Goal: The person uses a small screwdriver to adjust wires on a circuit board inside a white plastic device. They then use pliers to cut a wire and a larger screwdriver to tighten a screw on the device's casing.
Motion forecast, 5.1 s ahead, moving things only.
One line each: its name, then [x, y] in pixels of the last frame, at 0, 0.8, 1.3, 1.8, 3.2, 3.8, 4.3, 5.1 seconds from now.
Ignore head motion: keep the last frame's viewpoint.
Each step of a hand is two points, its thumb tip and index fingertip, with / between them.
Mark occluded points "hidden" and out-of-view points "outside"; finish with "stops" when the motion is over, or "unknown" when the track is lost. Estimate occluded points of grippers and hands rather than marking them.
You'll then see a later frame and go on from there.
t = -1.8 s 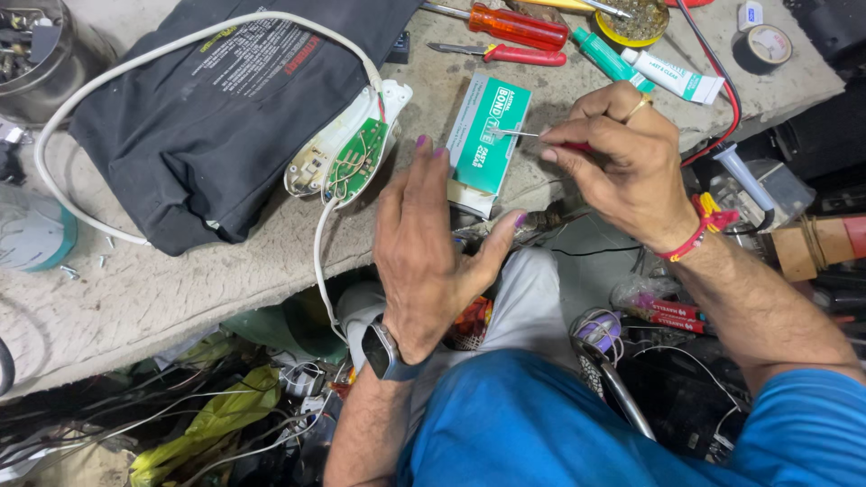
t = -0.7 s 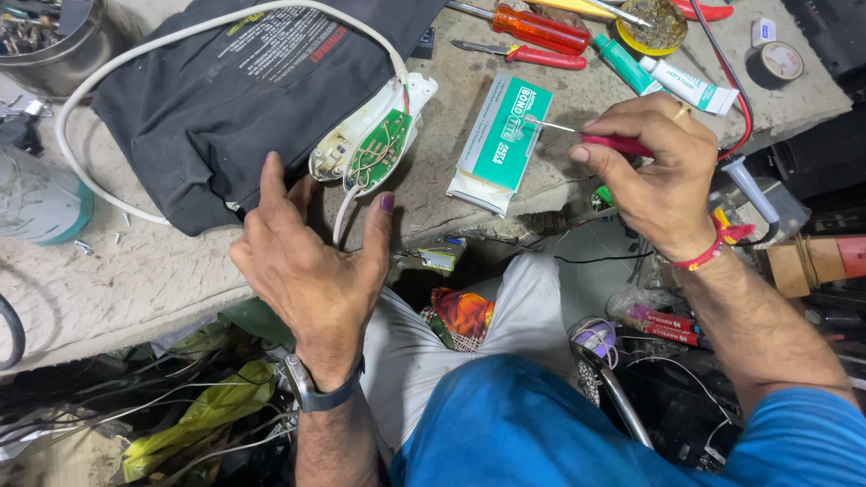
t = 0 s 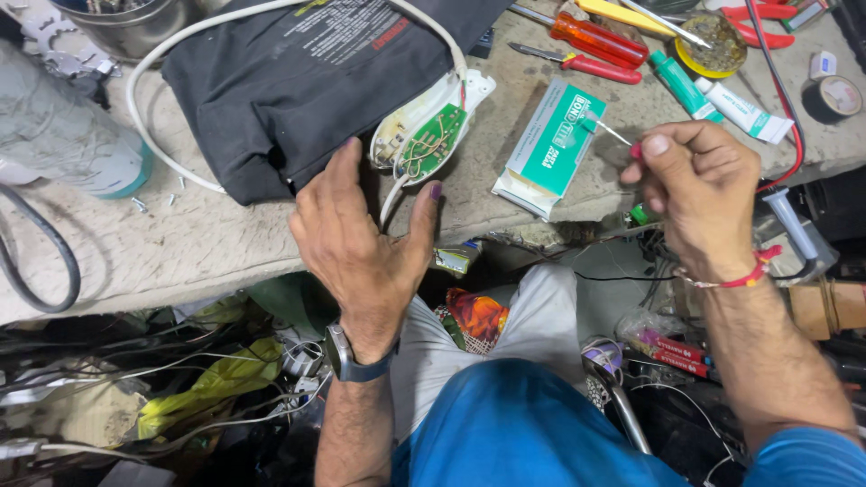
small pink-handled screwdriver: [636, 152] [496, 122] [456, 136] [455, 133] [448, 136] [447, 133] [439, 133] [435, 138]
left hand: [430, 189]/[352, 147] [419, 178]/[373, 172] stops
right hand: [654, 140]/[647, 143] [491, 138]/[494, 112] [445, 157]/[443, 135] [446, 152]/[446, 132] [441, 158]/[441, 140] [436, 153]/[436, 132] [427, 152]/[427, 133] [427, 158]/[427, 139]

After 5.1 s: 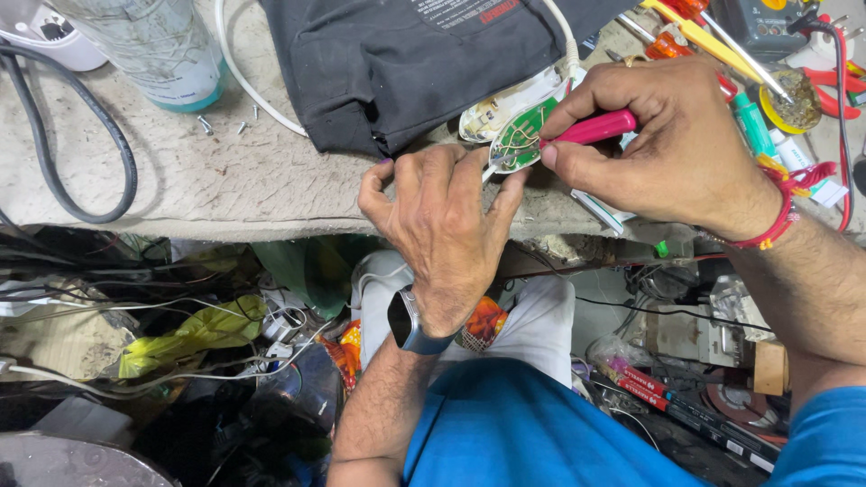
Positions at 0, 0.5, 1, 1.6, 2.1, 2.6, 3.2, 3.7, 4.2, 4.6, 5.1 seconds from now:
right hand: [552, 155]/[557, 136] [556, 147]/[561, 133] [555, 146]/[562, 131] [554, 155]/[558, 138] [561, 153]/[563, 138] [569, 154]/[574, 140] [559, 168]/[569, 152] [554, 172]/[564, 156] [559, 162]/[569, 145] [561, 156]/[571, 144] [566, 154]/[574, 140]

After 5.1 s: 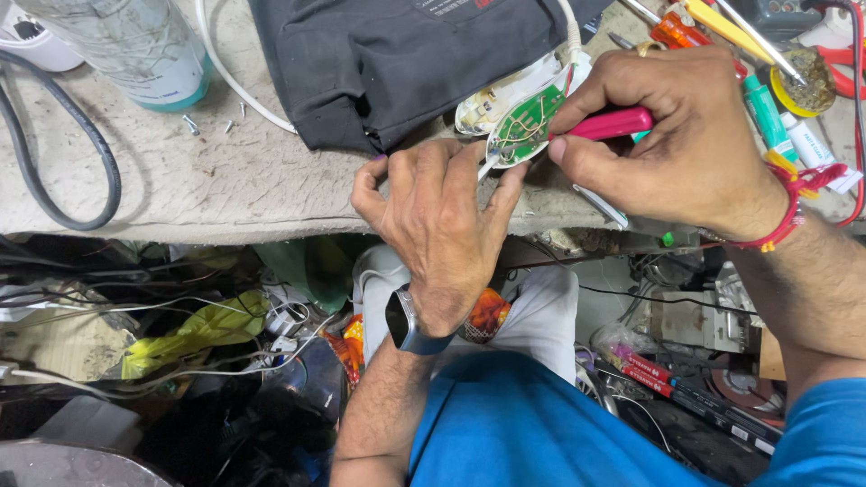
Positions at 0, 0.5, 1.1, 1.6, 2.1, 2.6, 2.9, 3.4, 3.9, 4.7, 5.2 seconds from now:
small pink-handled screwdriver: [578, 130] [573, 134] [582, 138] [572, 152] [579, 151] [588, 147] [588, 153] [662, 98] [610, 150] [591, 182] [795, 159]
left hand: [521, 168]/[480, 146] [521, 167]/[479, 146] [521, 170]/[483, 143] [523, 169]/[482, 147] [523, 168]/[484, 145] [523, 169]/[487, 144] [524, 174]/[486, 146] [528, 174]/[482, 147] [536, 196]/[481, 128] [529, 199]/[481, 128] [632, 282]/[616, 236]
right hand: [561, 146]/[569, 131] [561, 154]/[570, 136] [562, 147]/[574, 135] [553, 166]/[565, 152] [566, 163]/[572, 148] [560, 160]/[568, 144] [567, 163]/[572, 151] [646, 106]/[659, 91] [601, 159]/[609, 152] [601, 210]/[592, 195] [798, 166]/[815, 149]

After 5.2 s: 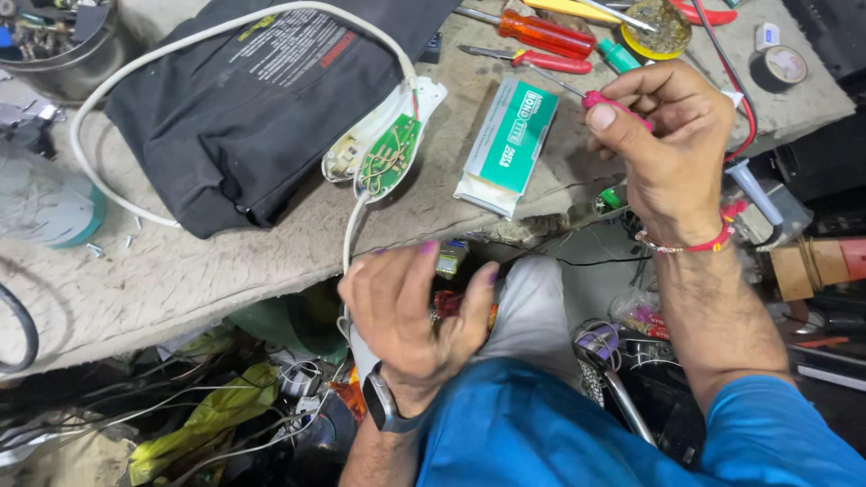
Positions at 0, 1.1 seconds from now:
small pink-handled screwdriver: [597, 103] [580, 152]
left hand: [490, 265]/[428, 240] [534, 188]/[459, 140]
right hand: [598, 110]/[610, 88] [588, 155]/[578, 153]

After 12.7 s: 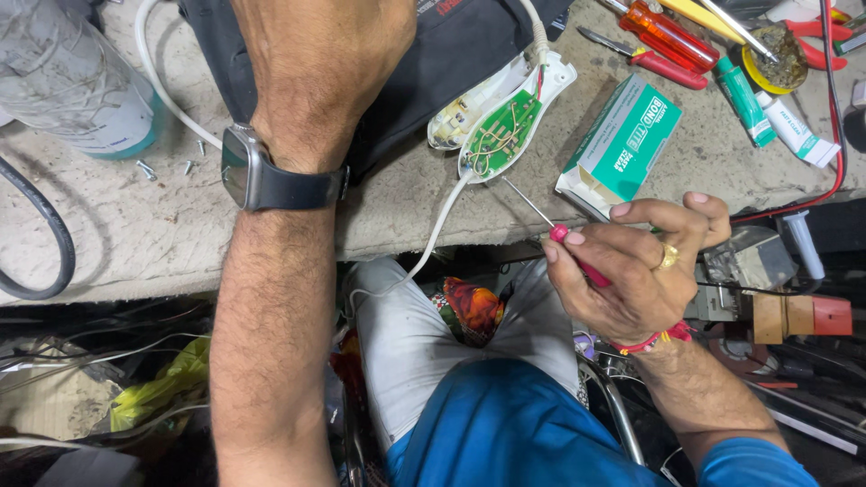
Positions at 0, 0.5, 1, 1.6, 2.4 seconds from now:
small pink-handled screwdriver: [562, 237] [532, 228] [700, 212] [742, 154] [704, 161]
right hand: [546, 248]/[570, 248] [531, 246]/[533, 243] [671, 214]/[718, 195] [737, 163]/[746, 145] [711, 167]/[697, 150]

